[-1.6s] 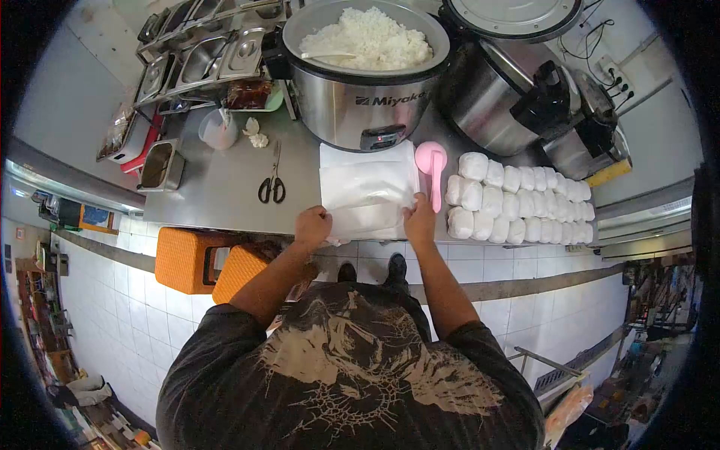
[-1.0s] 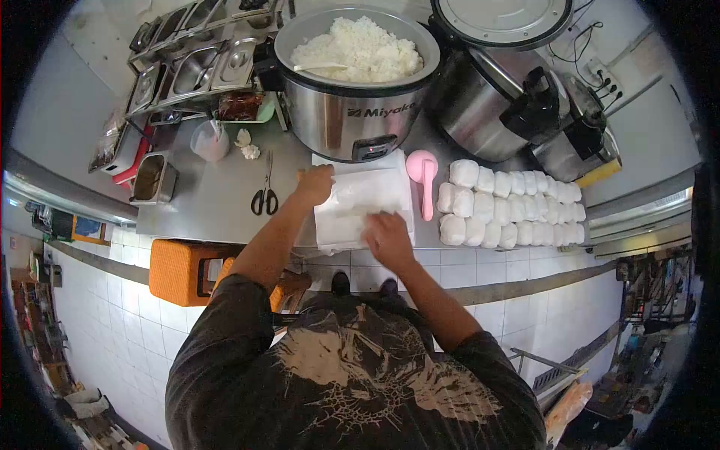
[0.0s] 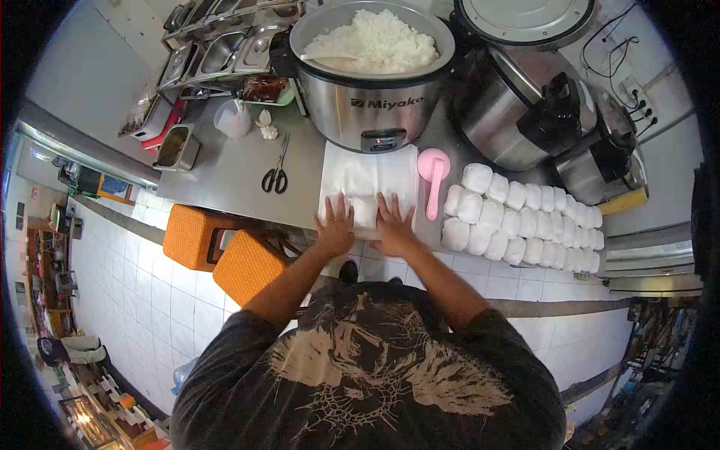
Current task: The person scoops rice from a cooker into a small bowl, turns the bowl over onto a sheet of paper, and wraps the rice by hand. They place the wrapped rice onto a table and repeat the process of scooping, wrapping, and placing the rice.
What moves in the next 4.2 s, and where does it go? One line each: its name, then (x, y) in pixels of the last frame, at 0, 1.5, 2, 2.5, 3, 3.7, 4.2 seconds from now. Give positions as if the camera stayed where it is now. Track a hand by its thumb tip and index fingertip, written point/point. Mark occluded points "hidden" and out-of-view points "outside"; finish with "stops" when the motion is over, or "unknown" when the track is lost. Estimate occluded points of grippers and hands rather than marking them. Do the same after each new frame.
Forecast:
pink plastic scoop: (434, 172) (434, 172) (434, 172) (434, 172) (434, 172) (434, 172) (441, 152)
white paper rice wrap: (362, 211) (364, 206) (382, 233) (484, 251) (587, 239) hidden hidden
left hand: (350, 235)/(349, 207) (349, 208)/(352, 200) (375, 233)/(381, 223) (466, 248)/(476, 228) (464, 256)/(455, 254) (397, 52)/(393, 40) (321, 36)/(325, 30)
right hand: (373, 240)/(380, 206) (381, 206)/(382, 199) (409, 227)/(414, 219) (492, 255)/(483, 241) (588, 234)/(593, 235) (426, 202)/(429, 184) (444, 168)/(457, 155)

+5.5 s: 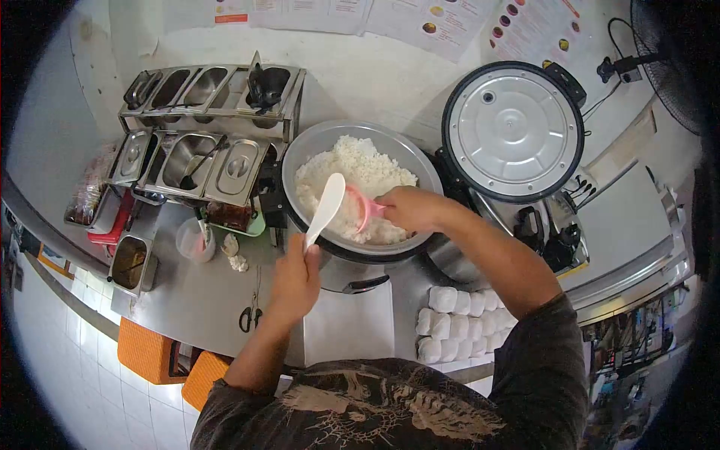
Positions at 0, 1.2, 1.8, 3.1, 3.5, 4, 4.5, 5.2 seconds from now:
pink plastic scoop: (362, 209) (409, 215) (405, 209) (406, 214) (401, 209) (416, 212) (418, 264) (349, 330)
white rice paddle: (326, 207) hidden (369, 158) hidden (290, 131) hidden hidden hidden
left hand: (312, 250)/(307, 237) (370, 210)/(378, 195) (414, 214)/(418, 197) (395, 219)/(404, 197) (380, 191)/(383, 167) (389, 211)/(391, 189) (399, 244)/(399, 224) (320, 361)/(324, 349)
right hand: (381, 211)/(382, 216) (429, 235)/(423, 243) (421, 242)/(413, 247) (421, 256)/(409, 253) (414, 249)/(406, 255) (428, 255)/(423, 262) (452, 298)/(435, 287) (377, 353)/(367, 334)

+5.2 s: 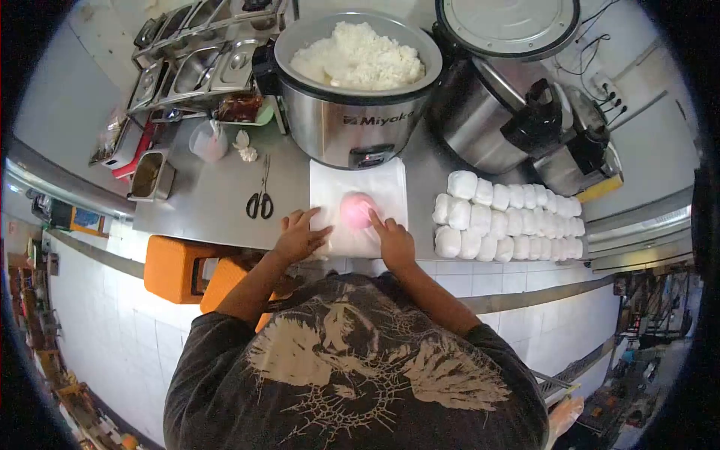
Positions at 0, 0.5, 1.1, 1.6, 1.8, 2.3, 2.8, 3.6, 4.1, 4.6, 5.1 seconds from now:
pink plastic scoop: (358, 211) (425, 181) (433, 176) stops
white paper rice wrap: (356, 216) (356, 210) (357, 217) (357, 224) (359, 230) (352, 221) (355, 222) (356, 229) (366, 216) (361, 224) (363, 214)
left hand: (324, 244)/(329, 230) (326, 224)/(325, 223) (335, 230)/(331, 214) (329, 246)/(329, 241) (324, 236)/(324, 240) (324, 200)/(317, 186) (334, 221)/(335, 218) (354, 252)/(344, 230) (348, 217)/(348, 214) (343, 242)/(340, 233) (345, 233)/(342, 229)
right hand: (386, 236)/(373, 211) (417, 204)/(428, 185) (385, 238)/(383, 228) (398, 243)/(397, 239) (396, 224)/(400, 222) (364, 257)/(359, 237) (365, 208)/(353, 189) (371, 255)/(354, 254) (376, 219)/(375, 214) (379, 237)/(373, 228) (378, 222)/(376, 210)

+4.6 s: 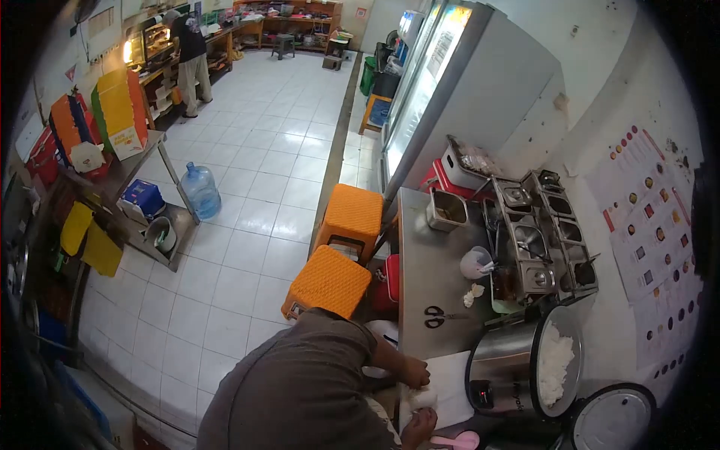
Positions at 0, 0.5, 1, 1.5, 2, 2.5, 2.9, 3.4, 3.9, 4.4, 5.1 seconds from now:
pink plastic scoop: (462, 441) (462, 441) (462, 441) (462, 441) (462, 441) (462, 441) (462, 441) (462, 441) (465, 443) (537, 439) (552, 335)
white rice paddle: hidden hidden hidden hidden hidden hidden hidden hidden (548, 349) (552, 328) (556, 301)
white paper rice wrap: (422, 398) (427, 398) (426, 398) (427, 396) (430, 405) outside outside outside hidden hidden hidden
left hand: (409, 387)/(416, 384) (414, 387)/(417, 384) (411, 389)/(415, 387) (425, 381)/(433, 382) (432, 401)/(440, 399) (439, 443)/(449, 447) outside outside (560, 375)/(562, 369) (539, 355)/(540, 353) (548, 302)/(544, 300)
right hand: (417, 414)/(424, 409) (425, 411)/(434, 407) (421, 409)/(430, 410) (426, 407)/(430, 407) (432, 418)/(441, 416) outside outside outside (451, 440)/(465, 441) outside/(553, 444) (561, 345)/(559, 346)

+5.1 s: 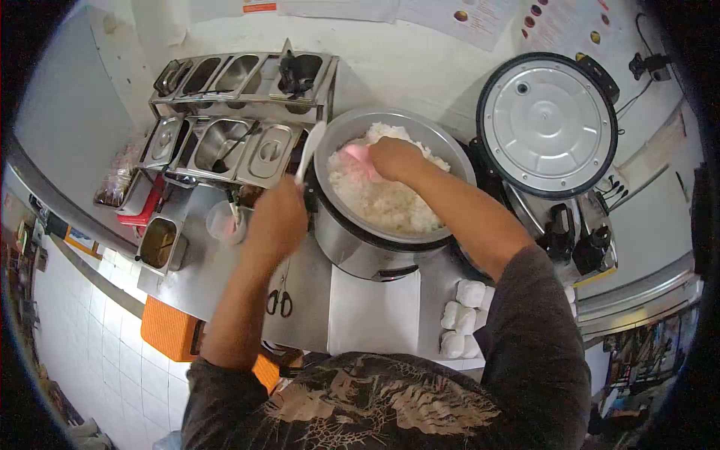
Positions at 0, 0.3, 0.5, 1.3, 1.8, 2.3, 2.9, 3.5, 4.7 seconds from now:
pink plastic scoop: (359, 156) (375, 189) (366, 195) (432, 165) (427, 165) (420, 168) (449, 180) (372, 316) (442, 283)
white rice paddle: (312, 146) (331, 153) (366, 125) (406, 144) (408, 152) (426, 157) (368, 163) (360, 191) hidden
left hand: (298, 191)/(293, 193) (313, 199)/(313, 187) (335, 172)/(340, 147) (390, 167)/(395, 148) (392, 169)/(397, 163) (401, 173)/(413, 163) (375, 180)/(367, 164) (339, 344)/(346, 328) (346, 337)/(348, 329)
right hand: (381, 162)/(380, 162) (399, 190)/(394, 187) (386, 198)/(380, 194) (450, 185)/(452, 197) (456, 195)/(451, 202) (454, 195)/(453, 205) (487, 219)/(479, 223) (407, 333)/(397, 316) (380, 356)/(389, 344)

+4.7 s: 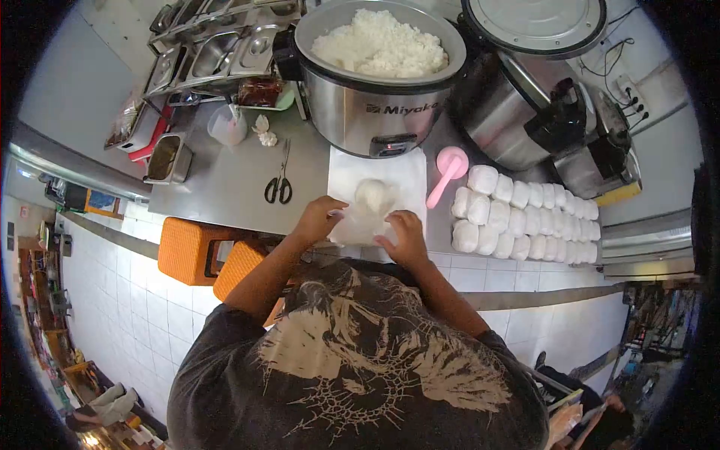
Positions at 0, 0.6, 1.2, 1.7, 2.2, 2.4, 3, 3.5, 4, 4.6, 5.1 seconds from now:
white paper rice wrap: (370, 205) (374, 210) (374, 212) (375, 204) (375, 212) (370, 220) (371, 215) (375, 208) (375, 215) (379, 209) (426, 235)
left hand: (343, 215)/(345, 206) (331, 233)/(340, 222) (342, 211)/(336, 213) (347, 169)/(346, 158) (355, 206)/(359, 202) (345, 223)/(351, 215) (360, 238)/(358, 210) (361, 209)/(361, 200) (348, 231)/(359, 221) (360, 211)/(366, 198) (429, 233)/(430, 223)
right hand: (381, 236)/(390, 221) (414, 237)/(412, 232) (416, 212)/(422, 208) (377, 238)/(375, 217) (390, 202)/(386, 188) (389, 216)/(376, 203) (379, 242)/(390, 210) (394, 208)/(397, 201) (398, 232)/(393, 223) (393, 210)/(395, 201) (447, 239)/(454, 227)

